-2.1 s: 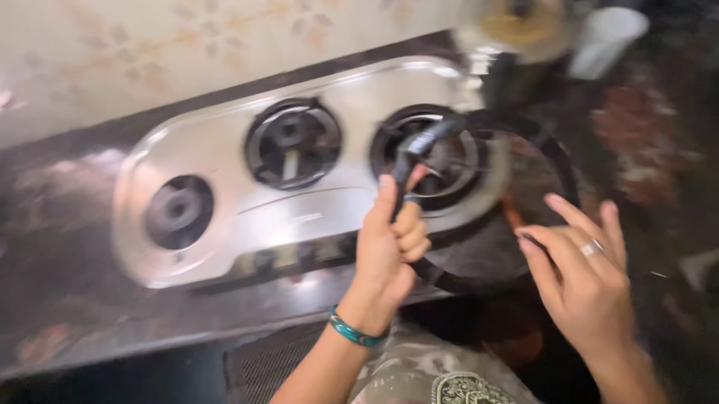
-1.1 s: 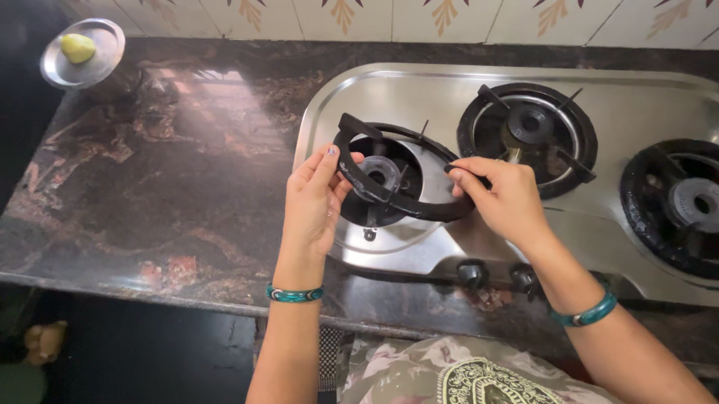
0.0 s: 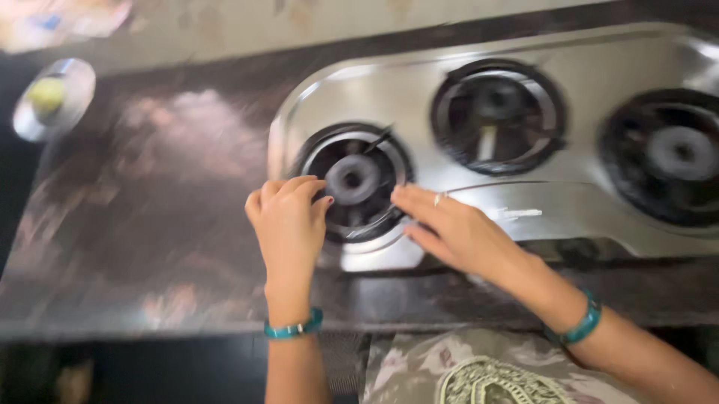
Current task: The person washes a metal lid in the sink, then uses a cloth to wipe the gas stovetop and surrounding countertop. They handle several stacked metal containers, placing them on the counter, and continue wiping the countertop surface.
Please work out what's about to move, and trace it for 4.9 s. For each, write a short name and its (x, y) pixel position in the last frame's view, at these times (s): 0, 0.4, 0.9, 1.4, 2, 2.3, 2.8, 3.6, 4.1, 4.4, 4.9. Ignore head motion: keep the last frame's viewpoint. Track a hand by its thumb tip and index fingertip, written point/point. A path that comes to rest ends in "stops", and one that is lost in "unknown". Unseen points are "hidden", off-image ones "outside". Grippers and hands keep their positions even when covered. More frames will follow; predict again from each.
left hand: (330, 200)/(321, 187) (678, 223)/(681, 216) outside outside outside outside outside outside outside outside outside
right hand: (409, 229)/(399, 196) outside outside outside outside outside outside outside outside outside outside

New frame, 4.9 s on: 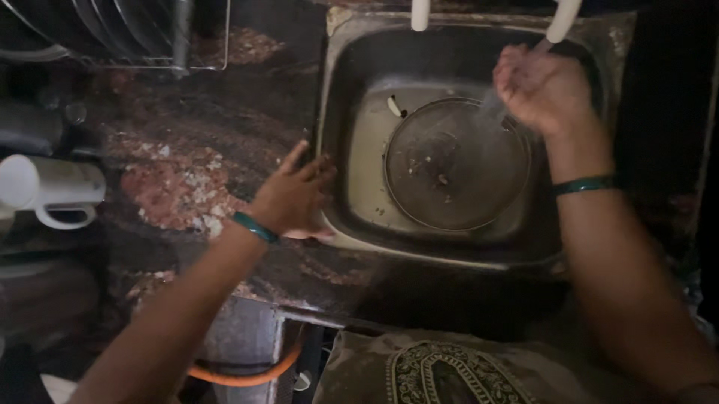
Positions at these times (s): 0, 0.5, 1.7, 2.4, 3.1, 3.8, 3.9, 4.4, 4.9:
round metal lid: (457, 164) (457, 164) (457, 164) (457, 164) (457, 164) (457, 159) (468, 156) (386, 130) (335, 112)
left hand: (333, 234)/(329, 201) (390, 154)/(393, 141) (385, 82)/(401, 56) (457, 217)/(465, 186) (551, 166)/(555, 132) (449, 205)/(457, 191) (429, 170)/(427, 155) (375, 118)/(363, 120) (318, 121)/(308, 124)
right hand: (525, 55)/(508, 48) (515, 67)/(503, 69) (495, 62)/(477, 60) (460, 148)/(453, 158) (530, 104)/(513, 119) (564, 87)/(541, 93) (594, 71)/(568, 77) (515, 73)/(500, 66) (445, 125)/(452, 116)

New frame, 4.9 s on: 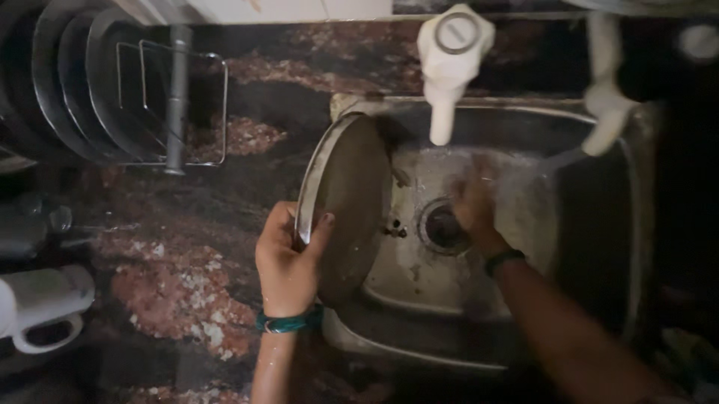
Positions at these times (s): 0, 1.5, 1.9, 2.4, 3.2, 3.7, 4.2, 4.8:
round metal lid: (346, 208) (360, 203) (360, 201) (363, 206) (363, 226) (364, 249) (379, 240) (486, 225)
small metal drain strainer: (445, 227) (445, 227) (445, 227) (446, 224) (456, 225) (403, 137) (300, 89) (300, 89)
left hand: (328, 216)/(317, 219) (352, 211)/(335, 213) (352, 214)/(337, 213) (356, 219)/(343, 218) (359, 236)/(342, 236) (358, 258)/(343, 256) (379, 272)/(365, 266) (513, 216)/(510, 205)
right hand: (452, 181)/(458, 170) (477, 250)/(479, 254) (488, 191)/(502, 182) (443, 240)/(440, 226) (476, 242)/(464, 235) (421, 159)/(410, 149) (410, 137)/(405, 124) (536, 136)/(524, 129)

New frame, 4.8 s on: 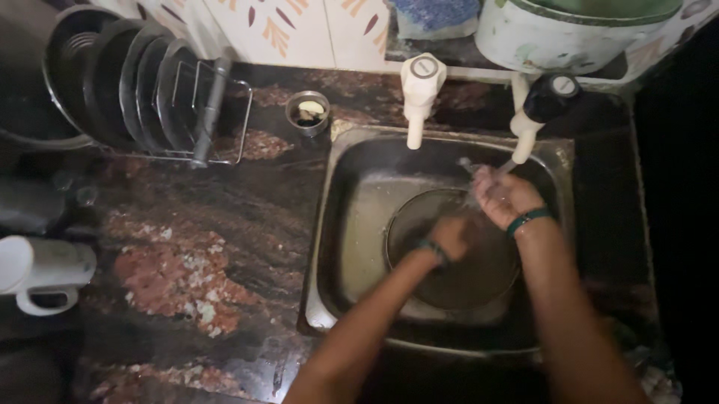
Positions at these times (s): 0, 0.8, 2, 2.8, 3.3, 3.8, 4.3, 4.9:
small metal drain strainer: (308, 111) (308, 111) (308, 111) (308, 111) (320, 67) (295, 106) stops
blue and yellow checked cloth: (643, 370) (643, 370) (437, 316) (278, 271) (293, 182) (506, 120) (552, 175) (584, 280)
left hand: (475, 240)/(473, 232) (405, 230)/(397, 215) (279, 396)/(281, 390) (303, 173)/(284, 140) (337, 100)/(327, 57) (315, 129)/(309, 84) (431, 184)/(422, 180) (460, 288)/(461, 259)
right hand: (488, 168)/(479, 162) (533, 124)/(574, 82) (497, 296)/(490, 258) (248, 256)/(230, 220) (273, 151)/(275, 110) (455, 127)/(462, 91) (578, 132)/(614, 86) (590, 300)/(633, 278)

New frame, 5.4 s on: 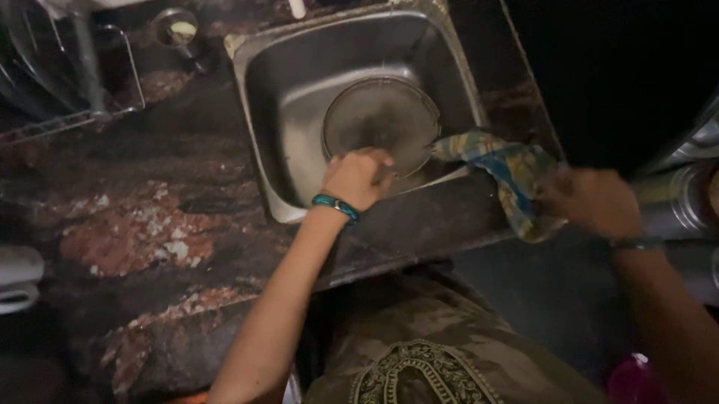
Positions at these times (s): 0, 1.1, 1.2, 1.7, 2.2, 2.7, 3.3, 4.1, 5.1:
blue and yellow checked cloth: (508, 174) (319, 132) (346, 93) (383, 118) (390, 100) (373, 121) (375, 88) (374, 81) (372, 70)
left hand: (390, 177)/(388, 162) (296, 163)/(290, 146) (314, 126)/(308, 117) (390, 81)/(380, 86) (393, 70)/(386, 69) (372, 92)/(368, 92) (370, 42)/(365, 29) (368, 50)/(366, 43) (372, 41)/(368, 29)
right hand: (541, 190)/(549, 180) (346, 129)/(332, 110) (379, 92)/(370, 63) outside outside (370, 65)/(365, 65) (378, 51)/(371, 51) (374, 88)/(372, 69) (385, 88)/(382, 85)

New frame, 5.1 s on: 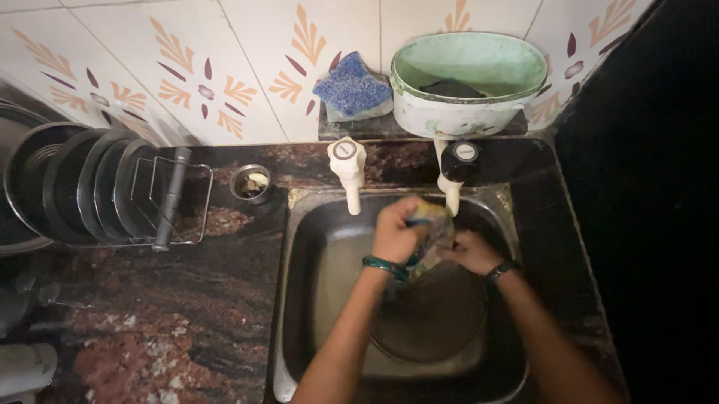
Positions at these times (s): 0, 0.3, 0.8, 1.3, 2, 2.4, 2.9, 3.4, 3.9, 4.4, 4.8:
blue and yellow checked cloth: (427, 238) (436, 243) (425, 234) (431, 247) (424, 250) (438, 250) (487, 215) (458, 234) (431, 256) (414, 260) (417, 268)
left hand: (430, 226)/(428, 215) (423, 247)/(421, 223) (426, 212)/(424, 211) (430, 223)/(426, 211) (408, 236)/(397, 229) (429, 251)/(429, 232) (428, 259)/(423, 241) (462, 243)/(462, 215) (425, 248)/(438, 209) (377, 250)/(389, 218) (420, 291)/(414, 287)
right hand: (439, 249)/(437, 243) (442, 221)/(435, 220) (439, 249)/(433, 243) (441, 233)/(435, 224) (453, 247)/(450, 231) (431, 263)/(428, 226) (492, 221)/(497, 195) (422, 262)/(425, 230) (422, 280)/(419, 244) (422, 278)/(420, 248) (416, 241)/(406, 222)

